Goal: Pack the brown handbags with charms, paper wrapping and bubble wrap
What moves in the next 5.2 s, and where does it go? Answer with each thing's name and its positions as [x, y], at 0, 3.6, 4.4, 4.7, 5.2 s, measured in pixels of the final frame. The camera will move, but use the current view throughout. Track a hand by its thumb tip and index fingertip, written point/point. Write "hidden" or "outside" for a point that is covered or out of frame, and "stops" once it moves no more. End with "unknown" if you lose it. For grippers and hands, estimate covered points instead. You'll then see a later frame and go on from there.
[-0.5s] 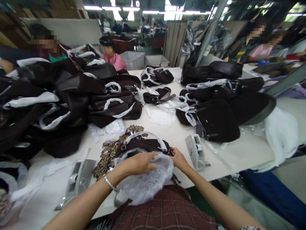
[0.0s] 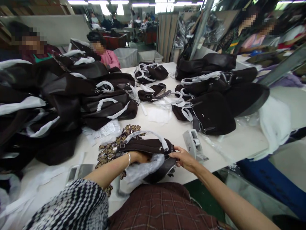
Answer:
dark brown handbag with wrapped handles: [149, 157] [153, 149] [154, 150] [157, 153] [153, 153]
right hand: [169, 152]/[171, 147] [156, 161]/[151, 152] [154, 159]/[148, 149] [149, 159]/[147, 157] [151, 154]/[150, 155]

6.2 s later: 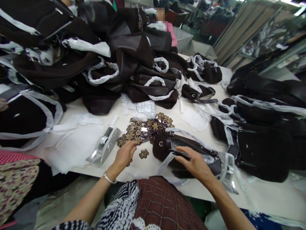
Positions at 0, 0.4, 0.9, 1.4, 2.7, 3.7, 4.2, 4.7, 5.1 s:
dark brown handbag with wrapped handles: [185, 155] [185, 154] [187, 155] [186, 154] [183, 154] [189, 153] [187, 155] [189, 154] [194, 155]
left hand: [136, 148]/[138, 145] [129, 161]/[133, 157] [162, 147]/[164, 138] [161, 147]/[162, 143] [209, 171]/[209, 167] [249, 193]/[259, 189] [188, 166]/[182, 164] [169, 149]/[168, 152] [197, 144]/[196, 143]
right hand: [178, 157]/[176, 149] [175, 184]/[171, 180] [185, 163]/[184, 154] [202, 158]/[199, 156] [225, 162]/[219, 161] [228, 166]/[221, 161] [226, 160]/[224, 164] [221, 158]/[220, 161] [183, 158]/[186, 147]

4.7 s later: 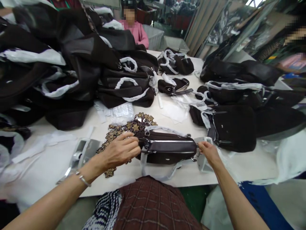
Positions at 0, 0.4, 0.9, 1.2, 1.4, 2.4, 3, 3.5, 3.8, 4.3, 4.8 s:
dark brown handbag with wrapped handles: [167, 148] [168, 148] [165, 150] [161, 148] [165, 148] [162, 150] [163, 149] [163, 153] [166, 158] [171, 164] [170, 167]
left hand: [138, 149]/[139, 153] [164, 137]/[163, 137] [140, 150]/[146, 145] [139, 154]/[146, 149] [146, 159]/[143, 150] [128, 132]/[124, 143] [133, 171]/[134, 163] [143, 167]/[148, 173] [141, 133]/[154, 131] [157, 115]/[167, 116] [178, 133]/[190, 115]
right hand: [198, 143]/[198, 146] [156, 155]/[158, 143] [155, 140]/[158, 148] [161, 153]/[161, 148] [191, 144]/[194, 139] [182, 145]/[187, 144] [182, 133]/[182, 136] [185, 127]/[184, 114] [181, 169]/[181, 165] [190, 171]/[184, 158] [197, 139]/[199, 141]

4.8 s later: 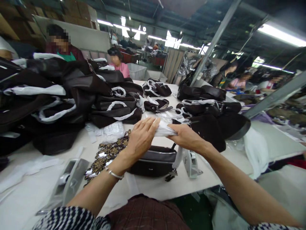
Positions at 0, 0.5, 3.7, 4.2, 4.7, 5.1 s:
dark brown handbag with wrapped handles: [153, 162] [152, 157] hidden hidden [164, 138] [165, 149]
white paper strip: hidden hidden hidden hidden [186, 124] [203, 148]
left hand: [154, 133]/[158, 120] [153, 138]/[152, 123] unknown
right hand: [166, 136]/[169, 137] [168, 130]/[163, 129] unknown

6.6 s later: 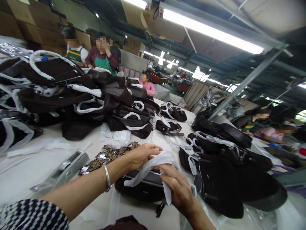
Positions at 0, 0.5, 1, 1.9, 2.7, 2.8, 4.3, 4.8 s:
white paper strip: [165, 179] [166, 175] [165, 163] [164, 153] [163, 148] [162, 148] [162, 145] [163, 149]
left hand: [163, 153]/[163, 153] [166, 150]/[164, 150] [165, 154]/[164, 151] [162, 142]/[157, 141] [158, 144]/[158, 147] [158, 142]/[157, 145] [158, 149]/[159, 150] [158, 147]/[160, 147]
right hand: [167, 182]/[160, 179] [171, 180]/[162, 177] [163, 174]/[163, 177] [173, 160]/[170, 159] [165, 144]/[165, 151] [163, 145]/[165, 153] [163, 146]/[162, 144] [164, 139]/[161, 141]

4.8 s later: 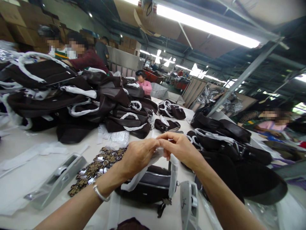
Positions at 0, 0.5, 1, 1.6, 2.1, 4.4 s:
dark brown handbag with wrapped handles: [146, 185] [151, 183] [150, 182] [148, 179] [152, 176] hidden
white paper strip: [159, 149] [169, 134] [161, 134] [163, 137] [167, 138] hidden
left hand: [154, 147]/[157, 148] [163, 148]/[163, 152] [158, 150]/[165, 146] [161, 141]/[164, 141] [166, 137]/[164, 136] unknown
right hand: [160, 139]/[158, 141] [173, 122]/[172, 124] [161, 131]/[159, 130] [156, 131]/[160, 134] [165, 133]/[167, 136] unknown

